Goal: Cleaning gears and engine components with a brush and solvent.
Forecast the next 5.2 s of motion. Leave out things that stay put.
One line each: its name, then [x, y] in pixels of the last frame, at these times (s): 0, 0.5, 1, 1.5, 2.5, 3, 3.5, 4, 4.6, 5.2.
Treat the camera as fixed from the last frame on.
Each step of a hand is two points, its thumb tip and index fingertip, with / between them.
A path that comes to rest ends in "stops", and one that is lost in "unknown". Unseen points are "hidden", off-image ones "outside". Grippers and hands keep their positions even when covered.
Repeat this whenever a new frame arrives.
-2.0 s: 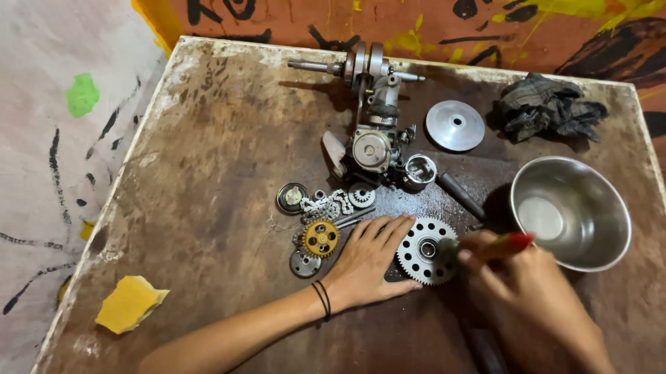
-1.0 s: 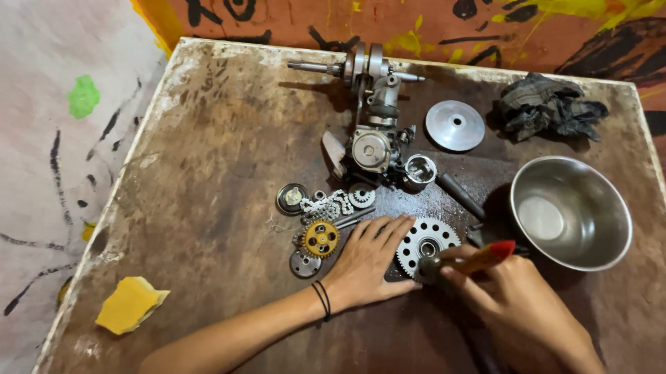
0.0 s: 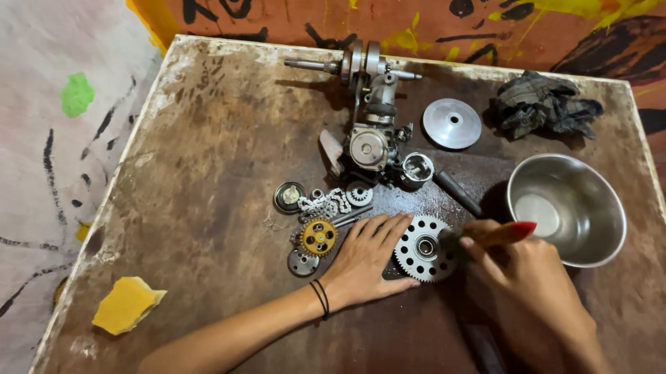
wooden brush with red tip: [489, 237] [475, 249] [476, 246] [481, 240] [479, 250] [485, 238] [475, 255] [480, 245] stops
right hand: [457, 258]/[457, 247] [452, 258]/[450, 241] [460, 253]/[461, 235] [455, 261]/[454, 244] [464, 253]/[464, 236] [454, 262]/[454, 249] [457, 264]/[455, 249] [462, 247]/[463, 234] stops

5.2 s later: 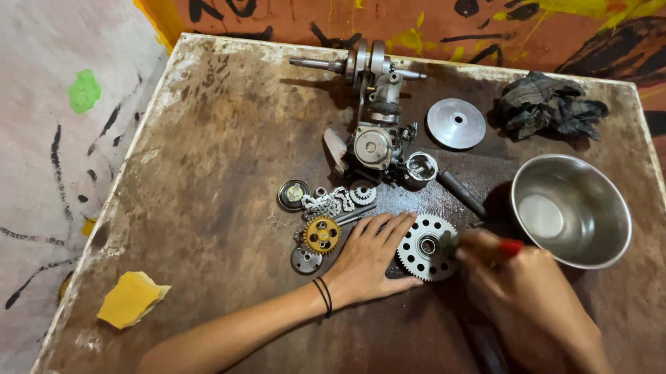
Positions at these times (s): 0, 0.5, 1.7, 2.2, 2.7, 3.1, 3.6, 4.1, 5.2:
wooden brush with red tip: [483, 247] [485, 245] [483, 244] [475, 262] [486, 246] [483, 256] [482, 254] [486, 246] [475, 259]
right hand: [466, 254]/[466, 237] [454, 264]/[451, 247] [455, 262]/[455, 246] [460, 258]/[460, 241] [465, 249]/[465, 232] [455, 266]/[453, 250] [466, 249]/[469, 237] [458, 268]/[454, 251] [457, 258]/[458, 240]

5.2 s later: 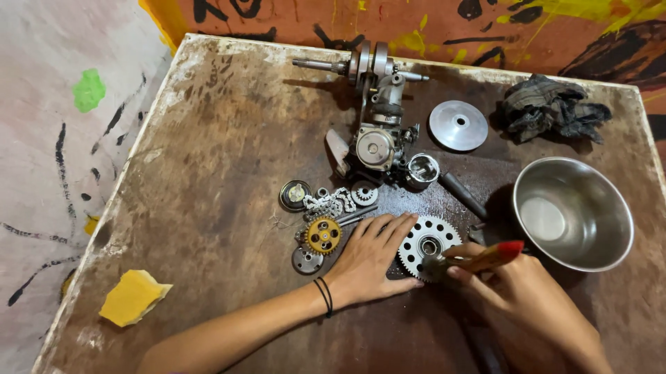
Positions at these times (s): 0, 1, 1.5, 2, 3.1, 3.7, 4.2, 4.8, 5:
wooden brush with red tip: [476, 261] [490, 245] [484, 255] [488, 244] [485, 244] [487, 240] [475, 256] [474, 253] [487, 241]
right hand: [457, 259]/[458, 241] [461, 264]/[463, 245] [466, 253]/[470, 238] [469, 262]/[474, 241] [456, 264]/[456, 250] [459, 261]/[459, 246] [456, 260]/[457, 241] stops

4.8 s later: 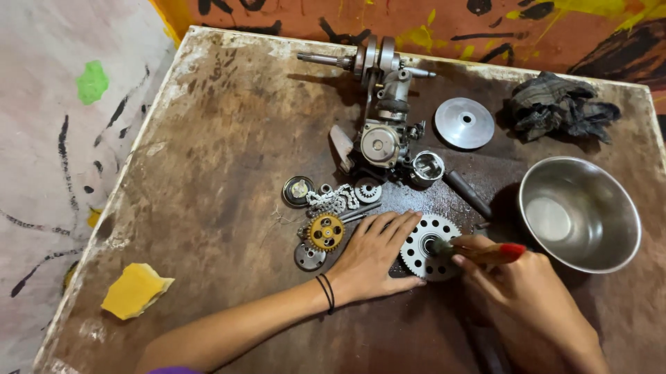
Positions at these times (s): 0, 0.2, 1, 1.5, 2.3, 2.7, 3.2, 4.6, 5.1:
wooden brush with red tip: [479, 251] [493, 239] [485, 250] [493, 239] [481, 260] [492, 245] [483, 260] [498, 239] [480, 251]

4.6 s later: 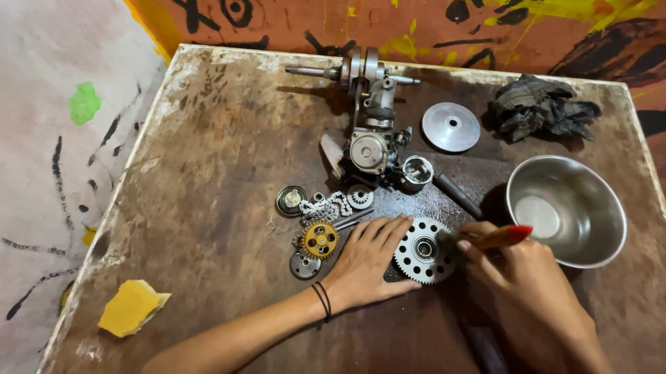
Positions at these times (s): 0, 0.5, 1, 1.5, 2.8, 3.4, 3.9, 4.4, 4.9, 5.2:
wooden brush with red tip: [486, 240] [469, 252] [467, 252] [477, 238] [480, 240] [488, 232] [468, 259] [484, 238] [482, 246] [483, 266]
right hand: [459, 255]/[456, 242] [446, 261]/[447, 244] [452, 251]/[454, 235] [449, 259]/[449, 244] [451, 256]/[452, 241] [459, 254]/[459, 240] [455, 268]/[456, 254] [457, 250]/[460, 238] [457, 262]/[455, 244] [470, 277]/[461, 262]

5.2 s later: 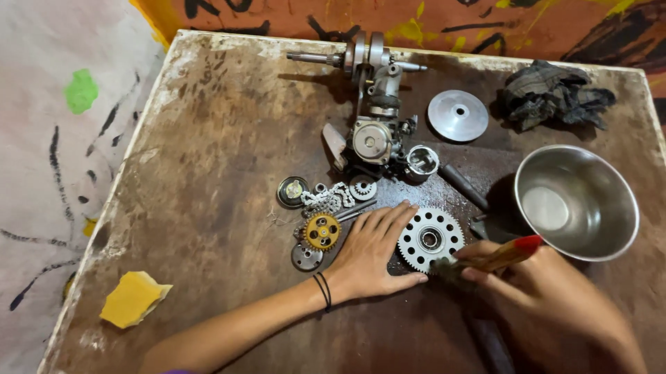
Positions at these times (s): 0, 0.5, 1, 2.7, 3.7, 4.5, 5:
wooden brush with red tip: [489, 259] [561, 257] [584, 255] [612, 252] [584, 201] [640, 211] [466, 241]
large perforated steel gear: [430, 240] [435, 243] [413, 240] [210, 95] stops
smooth silver pulley disc: [457, 115] [457, 115] [457, 115] [457, 115] [457, 121] [408, 235] [418, 232]
left hand: [422, 279]/[414, 206] [434, 285]/[454, 199] [402, 287]/[405, 205] unknown
right hand: [476, 270]/[467, 254] [522, 273]/[506, 250] [547, 271]/[532, 245] [566, 264]/[553, 239] [559, 211]/[561, 197] [588, 213]/[591, 195] [455, 242]/[456, 222]

